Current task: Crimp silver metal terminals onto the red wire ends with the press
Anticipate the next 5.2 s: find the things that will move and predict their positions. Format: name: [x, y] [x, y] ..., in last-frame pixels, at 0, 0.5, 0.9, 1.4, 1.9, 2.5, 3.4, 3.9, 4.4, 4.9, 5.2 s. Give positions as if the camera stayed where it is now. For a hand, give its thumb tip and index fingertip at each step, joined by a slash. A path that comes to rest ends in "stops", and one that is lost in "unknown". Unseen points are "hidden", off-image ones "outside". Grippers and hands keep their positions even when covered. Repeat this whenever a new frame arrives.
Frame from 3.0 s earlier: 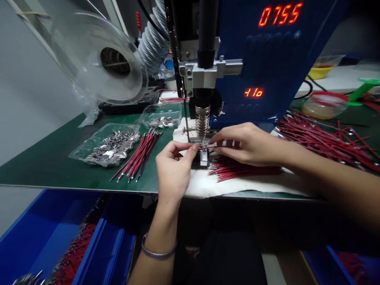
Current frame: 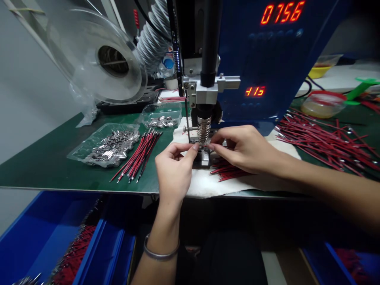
red wire with silver terminal: [205, 147] [205, 147] [205, 147] [205, 146] [206, 147] [207, 148] [214, 148] [216, 149] [216, 149] [216, 149] [213, 149]
right hand: [212, 148]/[212, 148] [213, 147]/[212, 148] [213, 147]/[212, 148] [213, 148]/[212, 147] [215, 149]/[211, 147] [216, 149]/[212, 148] [238, 154]/[230, 152] [245, 151]/[243, 154] [235, 152]/[235, 156] [226, 150]/[223, 153] [220, 150]/[216, 151]

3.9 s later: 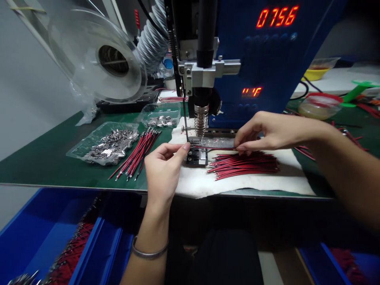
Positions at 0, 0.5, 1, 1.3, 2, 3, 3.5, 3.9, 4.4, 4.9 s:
red wire with silver terminal: [213, 148] [213, 148] [213, 149] [210, 149] [206, 147] stops
right hand: [242, 151]/[239, 154] [231, 152]/[232, 155] [223, 149]/[219, 152] [217, 149]/[213, 150] [208, 149]/[206, 150] stops

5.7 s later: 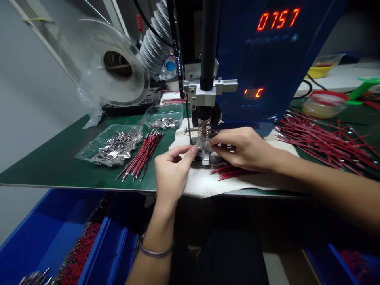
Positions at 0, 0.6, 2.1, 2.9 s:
red wire with silver terminal: [208, 148] [207, 148] [196, 167] [145, 151]
left hand: [197, 148]/[195, 149] [197, 148]/[195, 149] [197, 163]/[203, 163] [155, 139]/[143, 149]
right hand: [214, 149]/[210, 149] [214, 150]/[210, 149] [230, 158]/[225, 157] [228, 150]/[224, 149]

